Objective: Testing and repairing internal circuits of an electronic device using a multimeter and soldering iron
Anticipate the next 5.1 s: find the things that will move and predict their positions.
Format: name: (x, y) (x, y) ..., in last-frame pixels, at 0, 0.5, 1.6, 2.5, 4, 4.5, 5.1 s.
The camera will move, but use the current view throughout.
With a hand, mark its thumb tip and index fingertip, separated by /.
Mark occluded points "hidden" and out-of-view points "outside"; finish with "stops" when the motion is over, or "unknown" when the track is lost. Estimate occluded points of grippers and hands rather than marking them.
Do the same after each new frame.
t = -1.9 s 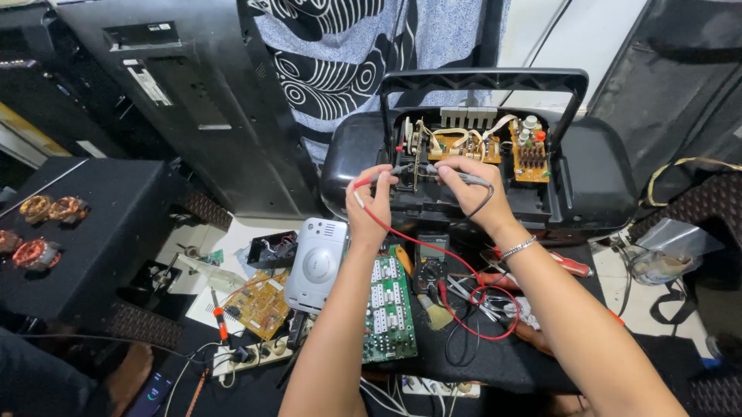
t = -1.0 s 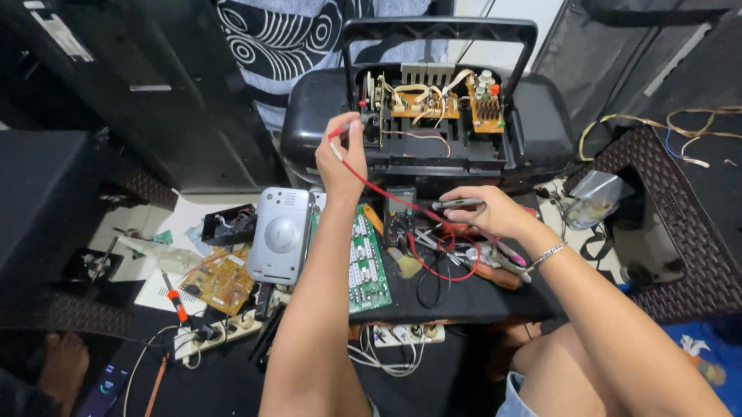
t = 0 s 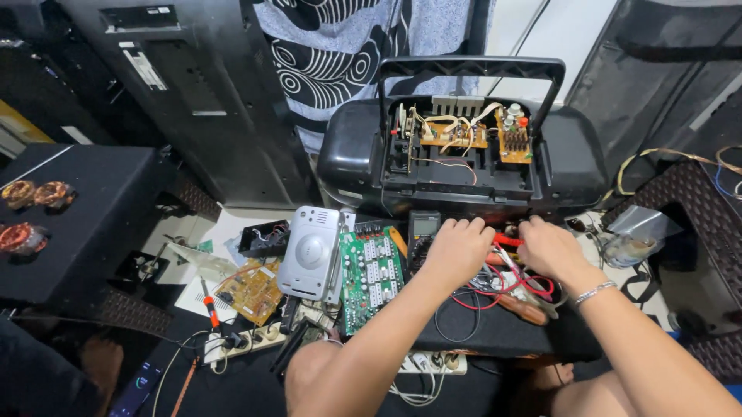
red utility knife: (507, 240) (580, 207) hidden (485, 170) (486, 165) (484, 167) (485, 172)
left hand: (490, 249)/(483, 239) (459, 225)/(461, 208) (406, 156)/(396, 147) stops
right hand: (524, 249)/(529, 237) (605, 218)/(599, 196) (434, 153)/(428, 140) (420, 158)/(418, 154) (418, 151)/(422, 158) (418, 148)/(426, 158) (417, 146)/(419, 155)

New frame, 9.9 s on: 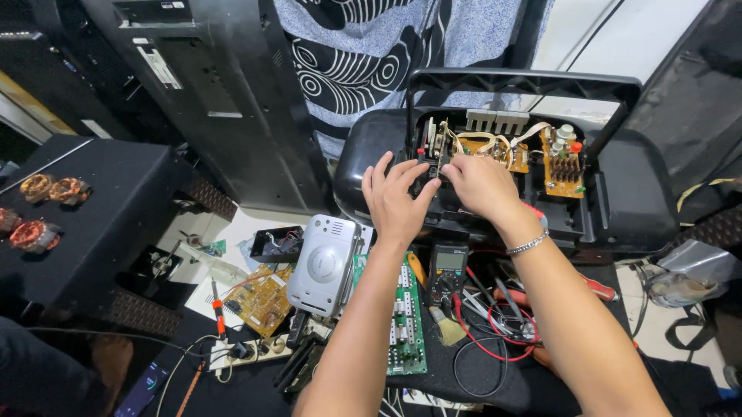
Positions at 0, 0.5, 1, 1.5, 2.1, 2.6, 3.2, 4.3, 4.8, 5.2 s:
red utility knife: (531, 210) (530, 195) (525, 191) (526, 191) (526, 199) (529, 195) (530, 199) (530, 207) stops
right hand: (451, 169)/(456, 182) (453, 165)/(451, 161) (447, 171)/(452, 171) (449, 171)/(451, 173) (450, 170)/(453, 174) (448, 168)/(455, 177) (449, 167)/(453, 177) stops

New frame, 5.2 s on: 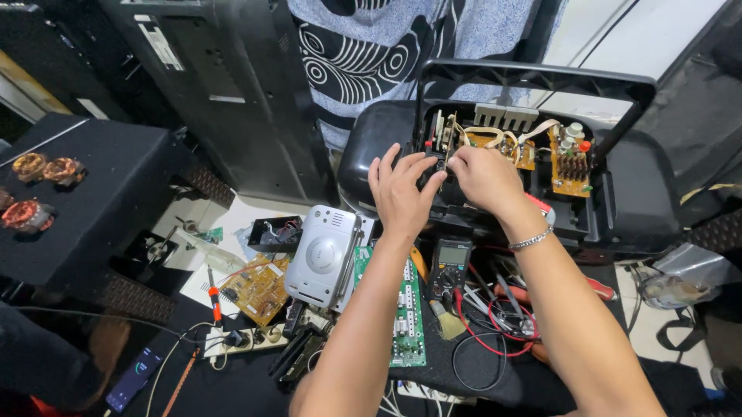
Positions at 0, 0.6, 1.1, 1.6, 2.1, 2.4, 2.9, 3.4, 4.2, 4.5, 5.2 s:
red utility knife: (537, 203) (537, 204) (536, 205) (542, 201) (548, 198) (551, 196) (536, 189) (538, 193) (530, 279) (527, 310) (525, 310)
left hand: (446, 174)/(435, 163) (447, 174)/(435, 163) (445, 174)/(435, 163) (445, 173)/(434, 163) (446, 173)/(434, 162) (447, 173)/(436, 161) (447, 173)/(436, 162) (446, 173)/(435, 162) (438, 175)/(433, 159) (443, 184)/(437, 165) (435, 201)/(425, 167)
right hand: (456, 163)/(459, 174) (456, 163)/(459, 173) (456, 163)/(459, 174) (454, 167)/(452, 184) (456, 167)/(453, 182) (467, 159)/(466, 161) (457, 165)/(460, 168) (460, 164)/(461, 169) (494, 251)/(498, 244) (519, 263)/(509, 255) (565, 300)/(555, 299)

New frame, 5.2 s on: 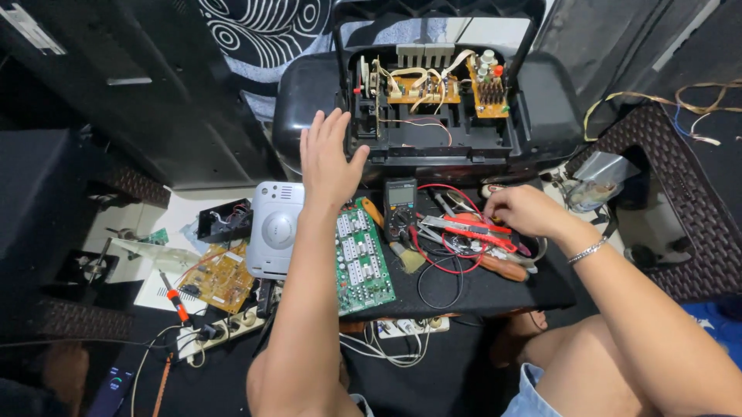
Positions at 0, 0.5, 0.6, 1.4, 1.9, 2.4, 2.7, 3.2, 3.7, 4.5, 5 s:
white and pink toothbrush: (517, 243) (472, 204) (464, 197) (442, 144) (393, 138) (395, 128) (392, 128) (415, 125) (397, 144) (398, 138) (403, 112)
left hand: (365, 150)/(349, 117) (364, 153)/(352, 120) (364, 152)/(352, 119) (362, 151)/(351, 120) (363, 154)/(355, 126) (366, 151)/(362, 147) (363, 152)/(360, 150) (362, 158)/(360, 159) (361, 161)/(360, 161) (357, 166)/(358, 166) (357, 165)/(358, 167)
right hand: (497, 215)/(489, 218) (473, 217)/(479, 210) (473, 214)/(479, 205) (452, 161)/(445, 145) (403, 150)/(415, 163) (402, 136)/(406, 141) (402, 144)/(395, 130) (426, 141)/(413, 126) (412, 158)/(398, 146) (412, 139)/(409, 143) (419, 117)/(414, 115)

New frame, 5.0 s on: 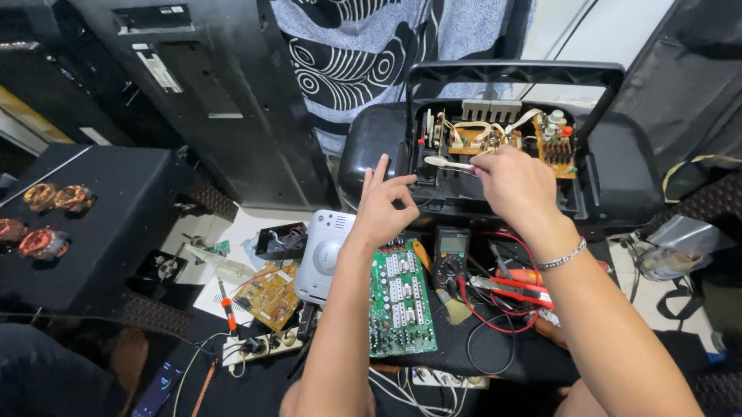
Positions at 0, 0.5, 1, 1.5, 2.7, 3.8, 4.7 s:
white and pink toothbrush: (465, 167) (475, 166) (470, 174) (472, 176) (523, 260) (541, 275) (541, 275)
short thin wire: hidden hidden (418, 187) (405, 177) (449, 174) (515, 214) (523, 218)
left hand: (414, 211)/(414, 213) (413, 212)/(413, 212) (412, 202)/(414, 202) (392, 182)/(399, 185) (442, 175)/(444, 169) (512, 214)/(514, 212) (518, 219)/(520, 217)
right hand: (480, 172)/(475, 169) (494, 173)/(488, 173) (480, 184)/(479, 182) (487, 187)/(476, 185) (544, 269)/(534, 261) (520, 219)/(513, 216) (529, 212)/(527, 217)

